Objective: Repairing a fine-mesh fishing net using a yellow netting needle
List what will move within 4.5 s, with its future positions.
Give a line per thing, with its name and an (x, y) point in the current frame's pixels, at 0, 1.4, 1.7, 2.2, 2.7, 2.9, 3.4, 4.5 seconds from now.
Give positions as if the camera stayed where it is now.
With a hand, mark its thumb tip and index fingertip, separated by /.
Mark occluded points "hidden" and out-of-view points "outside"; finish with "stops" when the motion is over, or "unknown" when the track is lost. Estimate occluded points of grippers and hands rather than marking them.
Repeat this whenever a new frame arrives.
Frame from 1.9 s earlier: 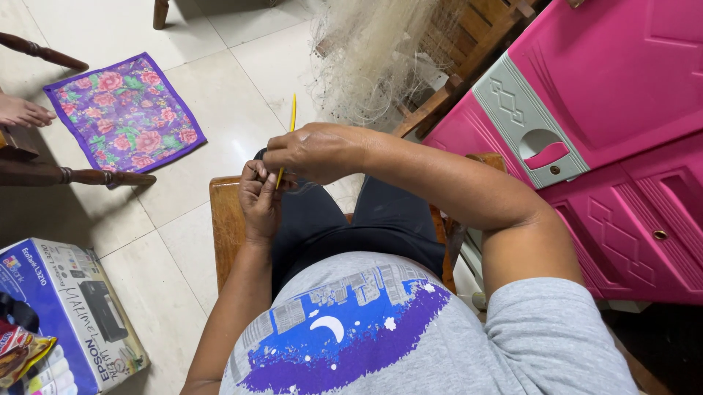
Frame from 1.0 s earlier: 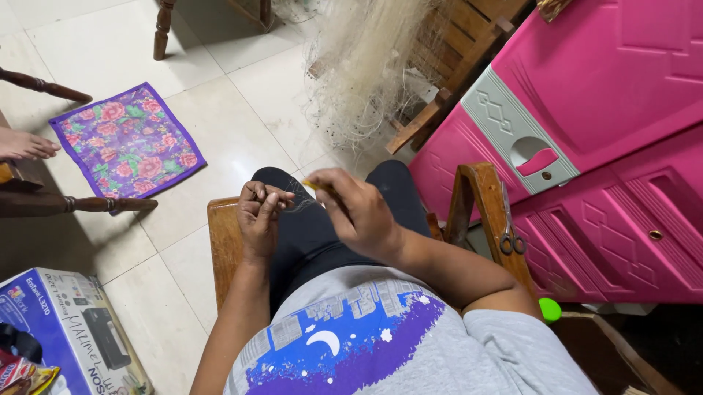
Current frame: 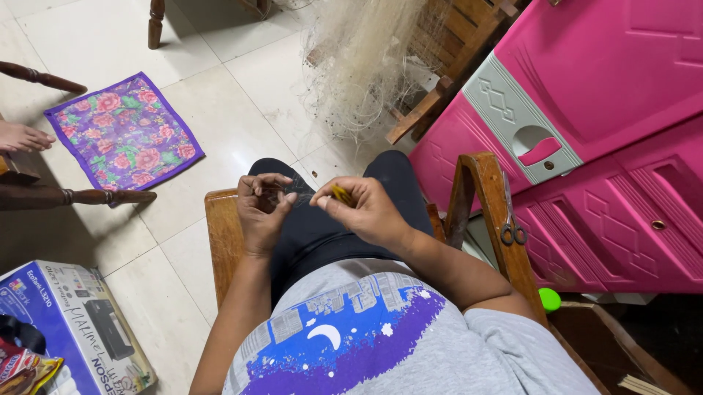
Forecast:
yellow netting needle: (342, 194) (306, 191) (296, 195) (353, 170) (333, 207) (329, 223) (335, 136) (302, 109)
right hand: (321, 203)/(314, 200) (287, 189)/(281, 181) (290, 203)/(287, 197) (343, 173)/(331, 170) (311, 204)/(308, 201) (305, 211)/(303, 211) (324, 139)/(291, 128) (279, 145)/(279, 149)

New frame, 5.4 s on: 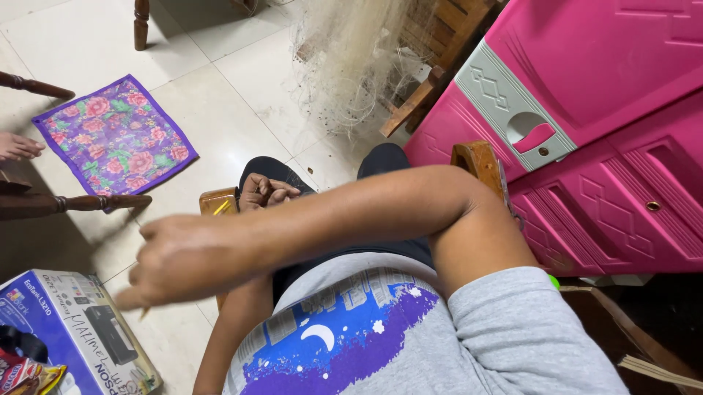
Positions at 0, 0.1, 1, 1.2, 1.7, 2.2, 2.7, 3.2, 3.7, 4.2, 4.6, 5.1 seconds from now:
yellow netting needle: (185, 258) (218, 242) (325, 189) (317, 190) (297, 205) (336, 205) (333, 231) (326, 230) (322, 230) (322, 230) (325, 230) (327, 228)
translucent fine-mesh fishing net: (345, 72) (345, 74) (351, 75) (348, 75) (352, 76) (351, 77) (353, 78) (358, 80) (359, 80) (362, 78) stops
left hand: (276, 182)/(282, 199) (273, 178)/(283, 196) (257, 182)/(272, 192) (261, 182)/(275, 192) (271, 183)/(282, 195) (272, 183)/(284, 195) (281, 191)/(273, 200) (273, 192)/(268, 195) (276, 193)/(268, 193) (299, 191)/(297, 188) (306, 199)/(304, 193) (300, 189)/(304, 190)
right hand: (250, 210)/(260, 226) (168, 313)/(181, 320) (298, 187)/(300, 182) (294, 190)/(295, 185) (284, 215)/(282, 212) (289, 237)/(276, 227) (299, 233)/(285, 215) (287, 243)/(270, 224) (279, 245)/(265, 213) (273, 253)/(259, 222) (279, 250)/(262, 220) (280, 267)/(263, 230)

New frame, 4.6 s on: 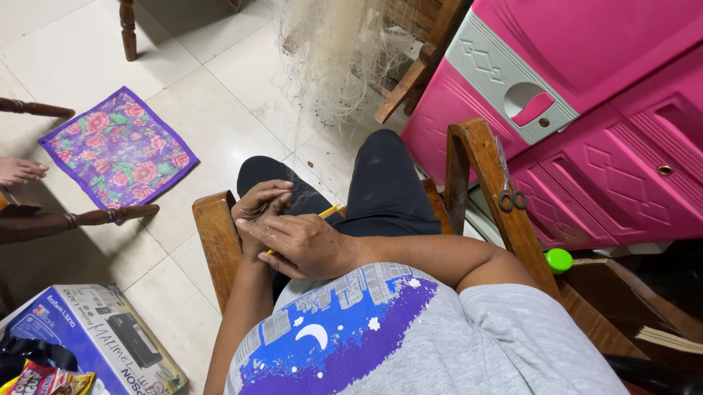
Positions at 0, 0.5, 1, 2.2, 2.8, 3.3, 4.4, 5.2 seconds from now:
yellow netting needle: (305, 228) (305, 227) (328, 178) (270, 218) (324, 181) (295, 273) (301, 177) (310, 176)
left hand: (290, 197)/(287, 191) (282, 188)/(286, 188) (257, 184)/(282, 191) (269, 185)/(286, 198) (266, 183)/(288, 187) (271, 174)/(272, 177) (255, 175)/(258, 181) (260, 176)/(260, 182)
right hand: (261, 253)/(239, 224) (260, 271)/(240, 235) (294, 181)/(290, 177) (265, 227)/(255, 231) (310, 181)/(297, 182) (286, 299)/(263, 299) (301, 179)/(291, 174) (293, 176)/(289, 178)

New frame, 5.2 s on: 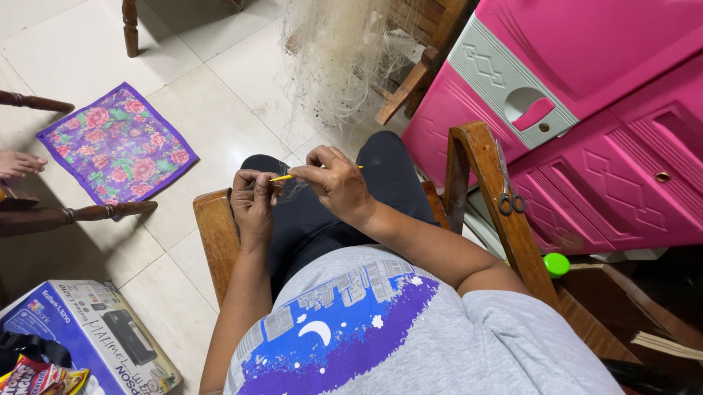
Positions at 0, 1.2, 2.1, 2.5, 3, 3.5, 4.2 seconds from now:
yellow netting needle: (314, 173) (293, 177) (322, 166) (323, 197) (319, 186) (324, 205) (339, 218)
left hand: (263, 173)/(264, 178) (208, 203)/(265, 193) (197, 224)/(269, 196) (201, 227)/(274, 196) (187, 210)/(257, 175) (260, 192)/(273, 175) (266, 194)/(286, 166)
right hand: (297, 173)/(294, 175) (296, 178)/(283, 160) (323, 169)/(313, 159) (313, 207)/(306, 207) (299, 177)/(293, 179) (319, 210)/(307, 202) (319, 229)/(306, 224)

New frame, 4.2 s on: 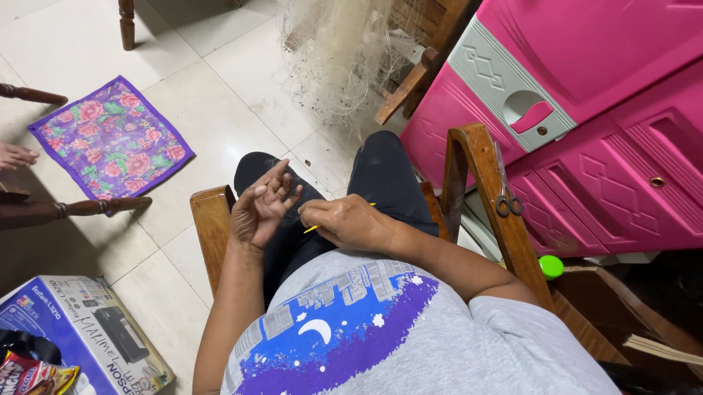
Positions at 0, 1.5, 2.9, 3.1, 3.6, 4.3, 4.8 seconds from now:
yellow netting needle: (338, 217) (354, 201) (379, 196) (365, 207) (349, 212) (341, 214) (352, 203)
left hand: (265, 192)/(286, 164) (288, 187)/(287, 181) (223, 174)/(227, 174) (253, 177)/(255, 180) (249, 174)/(272, 176) (276, 172)/(289, 163) (275, 184)/(282, 182)
right hand: (318, 228)/(305, 223) (331, 204)/(318, 199) (357, 198)/(348, 196) (343, 211)/(330, 205) (326, 216)/(309, 210) (316, 215)/(306, 213) (329, 206)/(318, 201)

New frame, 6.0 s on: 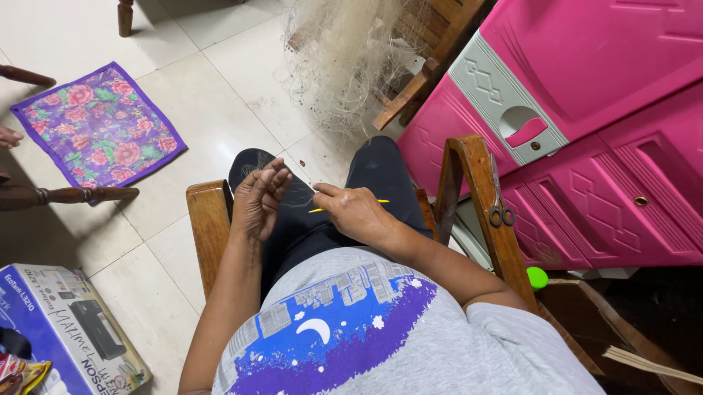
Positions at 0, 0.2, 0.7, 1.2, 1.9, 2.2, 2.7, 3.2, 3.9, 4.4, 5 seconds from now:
yellow netting needle: (349, 206) (348, 208) (346, 208) (332, 200) (279, 130) (271, 139) (270, 142) (264, 155) (241, 171) (166, 105) (145, 106)
translucent fine-mesh fishing net: (342, 69) (342, 69) (341, 69) (340, 69) (336, 60) (336, 61) (336, 58) (336, 56) (334, 58) (334, 46) (328, 46)
left hand: (271, 171)/(272, 175) (263, 169)/(262, 177) (253, 170)/(259, 175) (247, 170)/(252, 173) (245, 169)/(250, 173) (246, 169)/(250, 176) (236, 173)/(248, 180) (238, 179)/(241, 159) (219, 173)/(225, 173) (207, 177)/(211, 179) (195, 175)/(218, 191)
right hand: (327, 208)/(314, 203) (326, 208)/(311, 204) (324, 210)/(313, 208) (320, 201)/(306, 194) (261, 142)/(270, 154) (263, 164)/(265, 171) (272, 164)/(269, 170) (269, 176)/(245, 157) (237, 176)/(233, 177) (152, 101)/(165, 82) (114, 106)/(126, 98)

